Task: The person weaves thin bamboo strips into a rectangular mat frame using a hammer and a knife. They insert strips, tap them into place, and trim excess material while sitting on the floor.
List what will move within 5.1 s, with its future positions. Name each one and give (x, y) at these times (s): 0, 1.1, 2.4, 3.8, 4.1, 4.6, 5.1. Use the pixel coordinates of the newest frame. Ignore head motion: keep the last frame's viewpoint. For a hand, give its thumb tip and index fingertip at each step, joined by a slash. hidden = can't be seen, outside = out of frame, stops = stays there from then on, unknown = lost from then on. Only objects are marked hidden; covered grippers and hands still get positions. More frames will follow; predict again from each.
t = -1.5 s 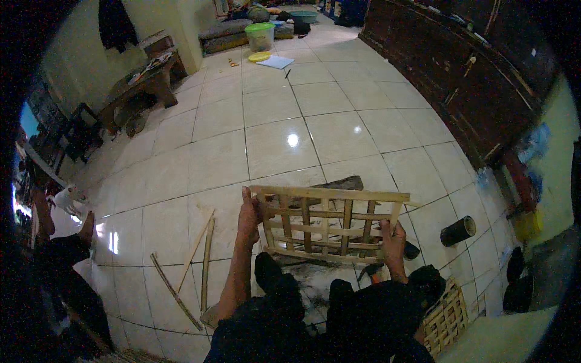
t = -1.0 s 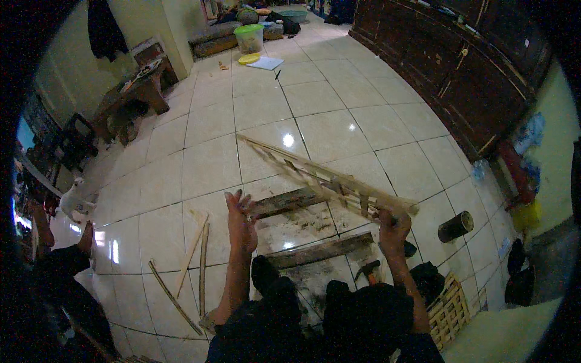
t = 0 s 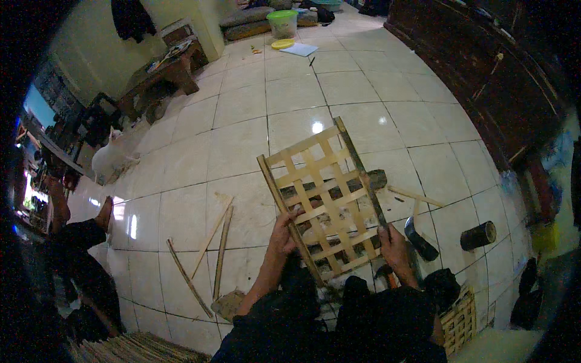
woven bamboo mat frame: (322, 201) (123, 241) hidden hidden hidden hidden hidden
wide flat bamboo strip: (188, 279) (188, 279) (188, 279) (184, 270) (180, 279) (189, 221) (211, 218)
left hand: (294, 210)/(300, 202) (136, 219)/(121, 199) (172, 249)/(165, 237) (193, 276)/(184, 276) (181, 279)/(179, 278) (195, 219)/(202, 210) (229, 228)/(217, 218)
right hand: (379, 229)/(380, 232) (324, 213)/(322, 201) (343, 235)/(341, 229) (367, 251)/(367, 249) (355, 256)/(356, 250) (353, 256)/(353, 252) (362, 260)/(361, 257)

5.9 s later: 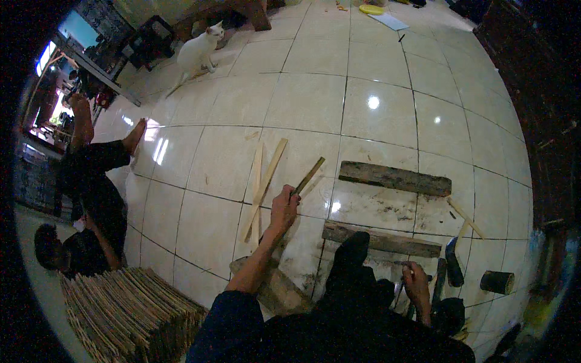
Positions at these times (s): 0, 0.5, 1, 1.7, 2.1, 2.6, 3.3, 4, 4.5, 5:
thin pale bamboo strip: (258, 177) (258, 177) (258, 177) (260, 190) (279, 188) (281, 180) (285, 191) (299, 199) (279, 201) (273, 196)
thick greenish bamboo strip: (298, 189) (282, 165) (277, 174) (314, 208) (314, 208) (314, 208) (314, 208) (314, 208) (314, 208) (327, 193)
left hand: (296, 197)/(295, 194) (296, 163)/(298, 173) (289, 158)/(297, 154) (267, 182)/(256, 177) (282, 181)/(277, 178) (284, 179)/(284, 162) (310, 189)/(315, 178) (311, 191)/(313, 182) (306, 190)/(309, 179) (327, 196)/(321, 179)

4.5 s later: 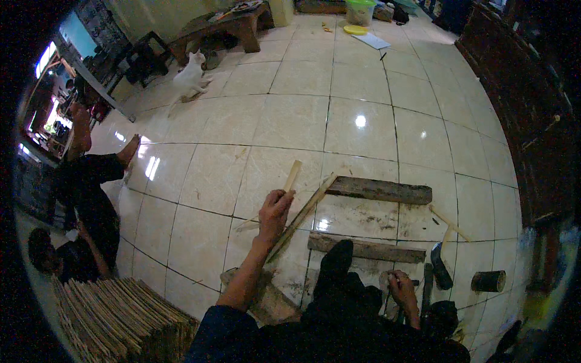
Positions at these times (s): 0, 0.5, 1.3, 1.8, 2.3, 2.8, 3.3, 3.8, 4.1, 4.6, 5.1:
thick greenish bamboo strip: (302, 216) (311, 207) (352, 181) (379, 189) (410, 194) (402, 223) (400, 230) (395, 226) (406, 227) (378, 205) (402, 226)
long machete knife: (428, 289) (428, 289) (421, 296) (415, 294) (478, 245) (453, 212) (455, 208) (438, 198) (436, 195) (431, 218) (437, 217)
left hand: (290, 202)/(292, 192) (312, 210)/(305, 194) (318, 151)/(310, 134) (349, 160)/(365, 150) (403, 191)/(404, 194) (421, 226)/(411, 222) (355, 220)/(345, 205) (351, 220)/(347, 197) (407, 219)/(400, 223) (373, 194)/(373, 204) (390, 213)/(387, 219)
right hand: (392, 277)/(391, 273) (392, 280)/(392, 277) (412, 328)/(422, 326) (413, 324)/(423, 320) (454, 283)/(463, 267) (443, 248)/(438, 240) (439, 243)/(436, 240) (421, 235)/(421, 228) (426, 240)/(425, 227) (418, 262)/(402, 256) (426, 260)/(405, 266)

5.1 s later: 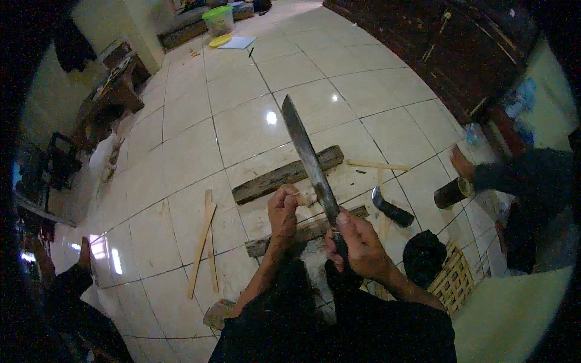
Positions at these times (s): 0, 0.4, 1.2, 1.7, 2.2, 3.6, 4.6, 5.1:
thick greenish bamboo strip: (304, 198) (309, 201) (312, 199) (311, 196) (320, 192) (311, 187) stops
long machete knife: (315, 174) (314, 177) (314, 176) (310, 169) (321, 161) (313, 155) (321, 164) (322, 158)
left hand: (289, 192)/(296, 198) (302, 194)/(303, 200) (305, 192)/(304, 201) (303, 189)/(302, 199) (311, 187)/(306, 195) (292, 186)/(302, 188) (225, 194)/(230, 189) (211, 197)/(216, 189)
right hand: (338, 217)/(325, 232) (342, 214)/(331, 241) (342, 212)/(335, 235) (333, 221)/(325, 197) (343, 219)/(336, 201) (340, 200)/(335, 177) (333, 196)/(324, 189) (336, 199)/(331, 213)

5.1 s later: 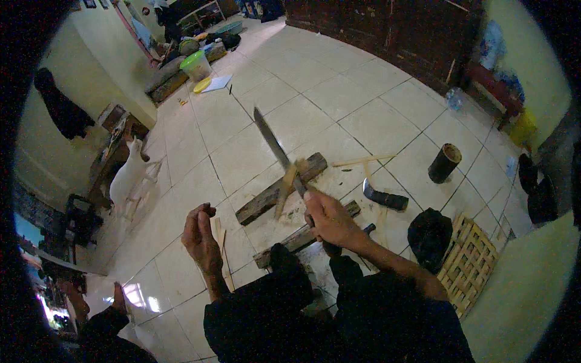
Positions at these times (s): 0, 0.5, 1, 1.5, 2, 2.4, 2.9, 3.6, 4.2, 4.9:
thick greenish bamboo strip: (285, 191) (292, 200) (301, 207) (316, 189) (319, 190) (315, 193) (260, 182) (256, 210) (263, 209) (258, 207)
long machete knife: (288, 165) (293, 177) (311, 190) (329, 176) (338, 174) (329, 175) (257, 190) (235, 205) (262, 211) (309, 228)
left hand: (202, 213)/(207, 207) (246, 179)/(244, 165) (306, 177)/(306, 161) (335, 158)/(325, 156) (339, 160)/(326, 158) (332, 159)/(321, 153) (252, 185)/(243, 186) (234, 216)/(248, 224) (236, 217)/(250, 227) (233, 206)/(242, 211)
right hand: (306, 197)/(309, 211) (310, 198)/(308, 205) (322, 205)/(321, 207) (340, 198)/(335, 188) (346, 194)/(343, 185) (337, 200)/(335, 191) (277, 227)/(279, 199) (268, 238)/(271, 227) (281, 237)/(285, 229) (321, 247)/(325, 236)

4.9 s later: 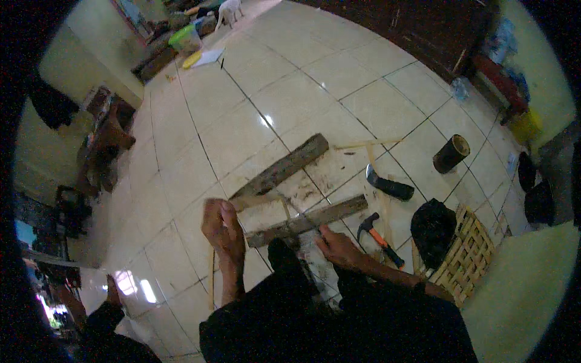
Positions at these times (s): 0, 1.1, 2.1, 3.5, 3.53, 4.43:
thin pale bamboo strip: (212, 277) (212, 277) (212, 277) (237, 221) (236, 222) (210, 270)
thick greenish bamboo strip: (250, 201) (251, 222) (300, 168) (277, 203) stops
long machete knife: (304, 218) (351, 208) stops
left hand: (222, 205)/(231, 207) (195, 221)/(213, 211) (302, 237)/(291, 223) (213, 209)/(209, 202) (212, 211)/(208, 204) (222, 247)/(212, 245)
right hand: (318, 239)/(321, 227) (306, 224)/(309, 215) (340, 184)/(348, 190) (294, 231)/(303, 236) (295, 231)/(304, 236) (337, 207)/(341, 204)

